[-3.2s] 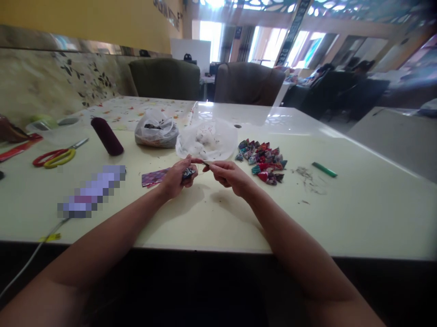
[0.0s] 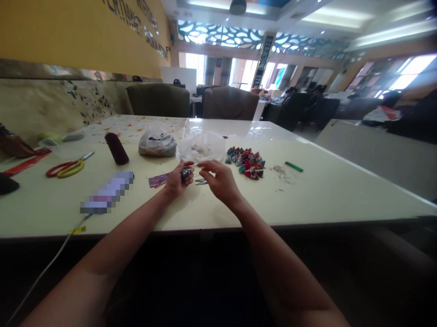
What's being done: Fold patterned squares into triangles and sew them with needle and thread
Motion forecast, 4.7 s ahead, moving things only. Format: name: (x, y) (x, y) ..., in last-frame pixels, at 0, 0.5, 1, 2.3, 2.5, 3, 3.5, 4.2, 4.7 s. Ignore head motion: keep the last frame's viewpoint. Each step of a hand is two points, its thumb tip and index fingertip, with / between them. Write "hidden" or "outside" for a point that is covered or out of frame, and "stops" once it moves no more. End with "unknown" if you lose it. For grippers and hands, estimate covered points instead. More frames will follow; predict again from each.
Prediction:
dark-handled thread snips: (203, 182) (203, 182) (203, 182) (201, 164) (203, 158) (200, 162) (201, 163) (200, 165) (198, 185)
dark patterned fabric triangle: (186, 174) (190, 168) (189, 169) (185, 165) (187, 166) (192, 169) (192, 171) (192, 172) (185, 163)
left hand: (185, 158)/(192, 164) (183, 155)/(191, 161) (192, 163)/(189, 167) (187, 161)/(186, 162) (190, 162)/(188, 163) (194, 165)/(193, 167) (194, 167)/(193, 169) (194, 168)/(194, 169) (186, 159)/(180, 159)
right hand: (200, 170)/(195, 165) (196, 167)/(195, 171) (196, 168)/(197, 171) (205, 170)/(201, 167) (203, 159)/(200, 165) (198, 163)/(198, 172) (199, 167)/(200, 173) (201, 166)/(201, 173) (195, 185)/(197, 181)

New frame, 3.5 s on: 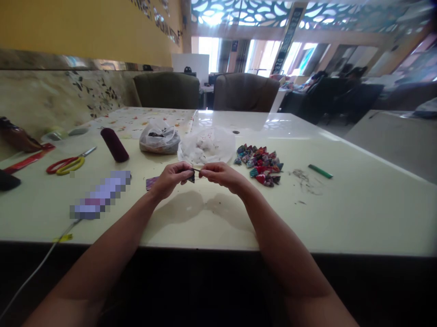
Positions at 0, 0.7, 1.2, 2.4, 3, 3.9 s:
dark-handled thread snips: (201, 169) (200, 170) (199, 190) (203, 191) stops
dark patterned fabric triangle: (191, 176) (191, 178) (183, 166) (193, 170) (233, 164) hidden
left hand: (193, 172)/(192, 173) (193, 174)/(193, 174) (184, 161)/(179, 160) (200, 174)/(197, 169) (191, 168)/(189, 162) (191, 170)/(189, 164)
right hand: (199, 174)/(201, 179) (200, 172)/(201, 179) (196, 190)/(198, 186) (198, 167)/(201, 169) (237, 161)/(235, 162) (252, 158)/(259, 150)

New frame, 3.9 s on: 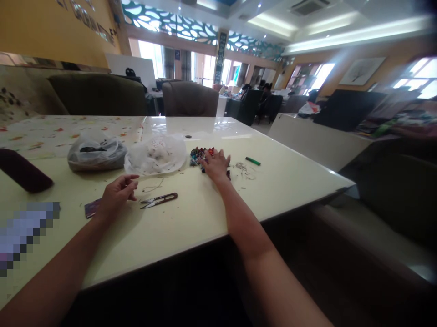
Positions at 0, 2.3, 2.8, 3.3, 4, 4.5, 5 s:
needle with thin thread: (153, 186) (153, 186) (150, 179) (147, 171) (143, 172) (144, 174) (154, 172)
left hand: (140, 183)/(139, 177) (144, 181)/(145, 180) (160, 180)/(159, 183) (151, 165)/(142, 171) (144, 166)/(136, 174) (142, 167)/(133, 176) (145, 176)/(143, 181)

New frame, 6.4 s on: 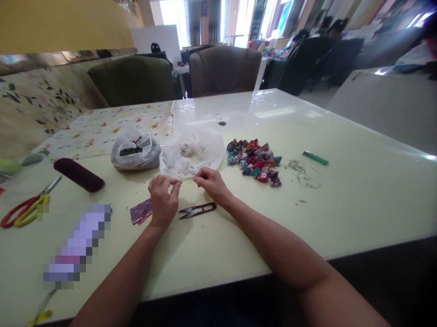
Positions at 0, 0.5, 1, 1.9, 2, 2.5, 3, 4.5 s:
needle with thin thread: (188, 180) (172, 171) (174, 174) (185, 180) (184, 180) (182, 179) (177, 175) (187, 156)
left hand: (179, 182)/(179, 185) (127, 170)/(124, 175) (143, 159)/(134, 167) (183, 177)/(179, 181) (176, 177)/(172, 180) (176, 179)/(172, 180) (161, 175)/(159, 176) (150, 172)/(148, 166)
right hand: (195, 178)/(198, 182) (211, 167)/(213, 169) (209, 167)/(210, 168) (190, 182)/(196, 181) (193, 180)/(199, 180) (191, 178)/(195, 177) (193, 173)/(200, 174) (227, 147)/(224, 144)

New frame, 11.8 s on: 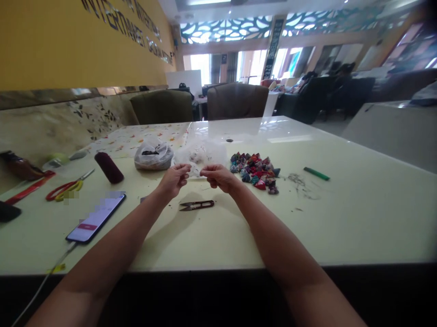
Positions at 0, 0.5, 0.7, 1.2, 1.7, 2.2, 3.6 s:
needle with thin thread: (195, 172) (191, 172) (195, 174) (185, 176) (186, 174) (189, 176) (190, 174)
left hand: (194, 167)/(188, 167) (183, 173)/(183, 171) (191, 175)/(190, 170) (186, 174)/(182, 177) (187, 174)/(184, 177) (191, 177)/(187, 179) (189, 172)/(187, 175)
right hand: (199, 174)/(204, 174) (201, 173)/(206, 175) (199, 178)/(202, 179) (214, 189)/(210, 190) (292, 207)/(283, 196) (288, 165)/(284, 168) (193, 176)/(193, 177)

